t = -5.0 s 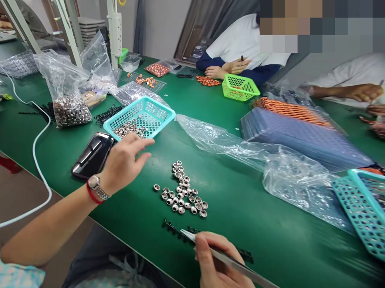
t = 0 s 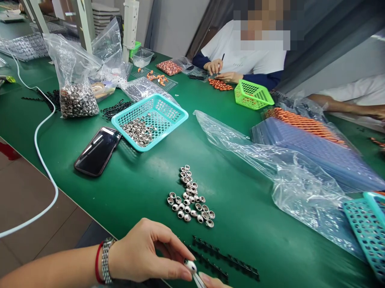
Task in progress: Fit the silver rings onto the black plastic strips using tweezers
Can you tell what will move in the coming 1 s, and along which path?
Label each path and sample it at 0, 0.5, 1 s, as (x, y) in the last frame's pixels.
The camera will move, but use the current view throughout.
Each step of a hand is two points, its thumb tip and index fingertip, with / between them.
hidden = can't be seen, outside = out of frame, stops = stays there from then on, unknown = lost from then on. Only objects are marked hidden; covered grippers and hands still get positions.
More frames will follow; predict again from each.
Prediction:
left hand: outside/(196, 266) outside/(194, 268) (157, 164)/(165, 157)

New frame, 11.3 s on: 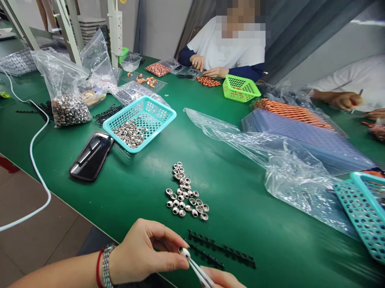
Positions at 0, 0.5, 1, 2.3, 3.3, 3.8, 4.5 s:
metal tweezers with white tips: hidden hidden (294, 287) (299, 282) outside outside outside
black plastic strip: (202, 253) (202, 253) (211, 251) (255, 263) (237, 249) (311, 285) (311, 285)
pile of silver rings: (186, 197) (186, 197) (186, 197) (186, 197) (186, 197) (189, 186) (195, 205)
left hand: outside/(190, 256) (140, 142)/(144, 130) (187, 247)/(182, 235) (187, 248)/(182, 251) (189, 264)/(204, 246) (189, 201)/(195, 179) (199, 224)/(206, 221)

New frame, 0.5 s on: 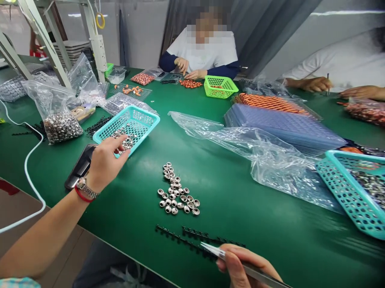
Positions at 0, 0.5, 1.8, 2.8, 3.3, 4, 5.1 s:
metal tweezers with white tips: hidden (283, 270) (284, 264) (266, 287) (270, 270) (261, 276) hidden
black plastic strip: (183, 241) (197, 243) (228, 247) (215, 237) (258, 253) (258, 253) (196, 244)
pile of silver rings: (176, 194) (176, 194) (176, 194) (176, 194) (181, 186) (186, 204) (181, 205)
left hand: (128, 150)/(131, 139) (184, 246)/(179, 234) (182, 246)/(179, 250) (187, 263)/(200, 243) (180, 200)/(184, 179) (192, 221)/(197, 217) (185, 243)/(202, 249)

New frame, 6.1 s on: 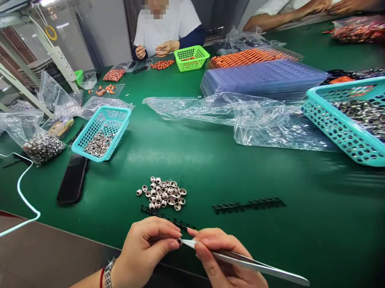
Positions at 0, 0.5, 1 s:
metal tweezers with white tips: (244, 262) (244, 257) (279, 260)
silver ring: (179, 241) (172, 233) (171, 227)
left hand: (184, 242)/(184, 240) (182, 239)/(179, 236) (176, 229)/(175, 225)
right hand: (196, 243)/(200, 250) (197, 238)/(200, 245) (249, 237)/(244, 244)

